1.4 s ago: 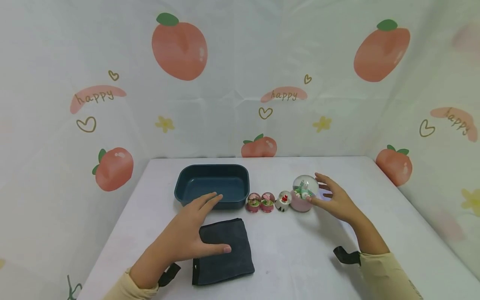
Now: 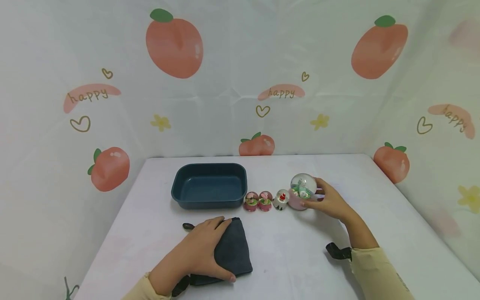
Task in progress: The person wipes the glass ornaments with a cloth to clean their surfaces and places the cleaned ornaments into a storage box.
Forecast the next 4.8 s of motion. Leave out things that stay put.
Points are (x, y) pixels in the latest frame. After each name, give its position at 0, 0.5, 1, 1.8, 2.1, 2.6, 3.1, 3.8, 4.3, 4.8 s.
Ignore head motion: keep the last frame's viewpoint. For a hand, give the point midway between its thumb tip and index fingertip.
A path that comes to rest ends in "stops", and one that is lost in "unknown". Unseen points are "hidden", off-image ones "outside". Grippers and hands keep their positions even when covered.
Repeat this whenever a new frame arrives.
dark gray cloth: (224, 251) (224, 251) (225, 251) (226, 251) (226, 254) (228, 257) (230, 247) (219, 213) (231, 207) (232, 209)
large snow globe with pink base: (302, 192) (302, 192) (302, 192) (302, 192) (302, 192) (305, 190) (310, 184) (304, 180) (281, 192) (263, 197)
left hand: (231, 248) (229, 248) (229, 248) (228, 250) (229, 253) (231, 253) (233, 241) (218, 204) (229, 196) (244, 196)
right hand: (304, 192) (302, 196) (300, 197) (299, 198) (299, 198) (301, 196) (306, 189) (300, 185) (279, 200) (264, 202)

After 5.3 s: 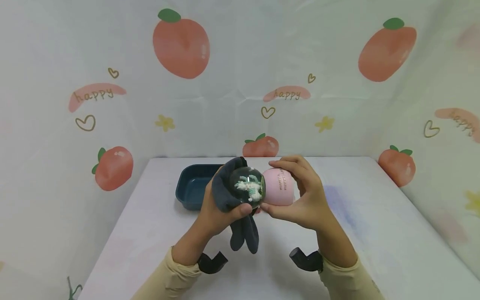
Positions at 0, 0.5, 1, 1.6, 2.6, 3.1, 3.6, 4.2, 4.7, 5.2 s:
dark gray cloth: (235, 204) (238, 206) (233, 206) (233, 205) (231, 213) (232, 215) (232, 217) (231, 217) (227, 209) (231, 212)
large snow globe with pink base: (262, 187) (261, 186) (258, 187) (256, 188) (259, 193) (259, 195) (258, 197) (257, 194) (257, 192) (261, 195)
left hand: (245, 183) (249, 184) (245, 182) (244, 181) (246, 187) (247, 190) (249, 192) (250, 191) (249, 194) (253, 198)
right hand: (264, 187) (268, 172) (267, 175) (264, 179) (265, 186) (265, 194) (264, 201) (265, 192) (271, 174) (266, 188)

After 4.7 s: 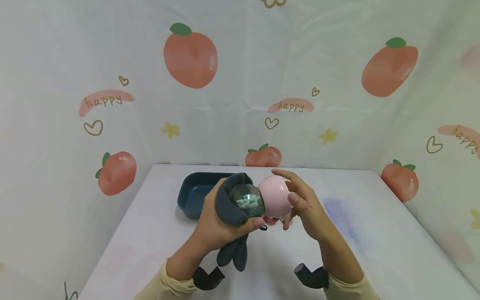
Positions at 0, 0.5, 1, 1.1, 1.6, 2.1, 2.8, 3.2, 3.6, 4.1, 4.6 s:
right hand: (276, 183) (270, 197) (268, 196) (269, 196) (270, 204) (270, 214) (274, 190) (273, 189) (268, 198) stops

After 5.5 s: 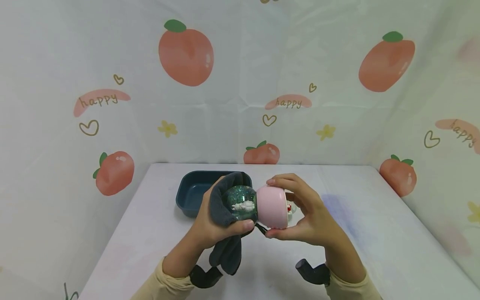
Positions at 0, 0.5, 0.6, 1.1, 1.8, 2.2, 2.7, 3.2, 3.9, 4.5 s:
large snow globe with pink base: (257, 206) (250, 196) (251, 196) (255, 201) stops
left hand: (247, 202) (241, 192) (241, 192) (245, 198) (246, 200) (244, 197) stops
right hand: (267, 210) (269, 191) (272, 186) (266, 196) (264, 201) (264, 204) (262, 206) (261, 206) (265, 195) (262, 202)

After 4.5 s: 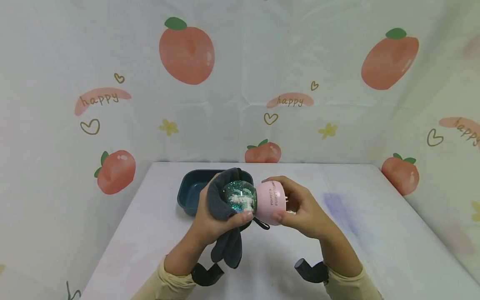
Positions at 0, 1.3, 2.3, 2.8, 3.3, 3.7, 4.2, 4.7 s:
right hand: (263, 202) (262, 204) (267, 195) (267, 194) (270, 192) (269, 192) (268, 192) (265, 201)

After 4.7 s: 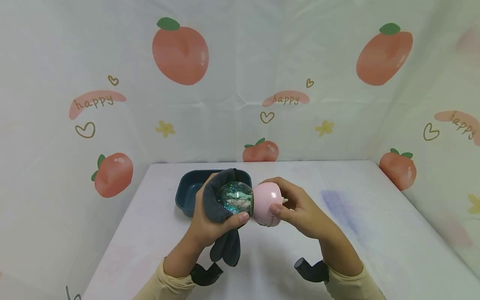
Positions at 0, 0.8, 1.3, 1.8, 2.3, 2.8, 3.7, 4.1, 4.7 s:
left hand: (240, 195) (240, 194) (240, 193) (239, 190) (239, 191) (229, 187) (235, 191) (238, 190) (240, 190)
right hand: (261, 200) (261, 201) (261, 205) (259, 210) (261, 212) (258, 199) (261, 206) stops

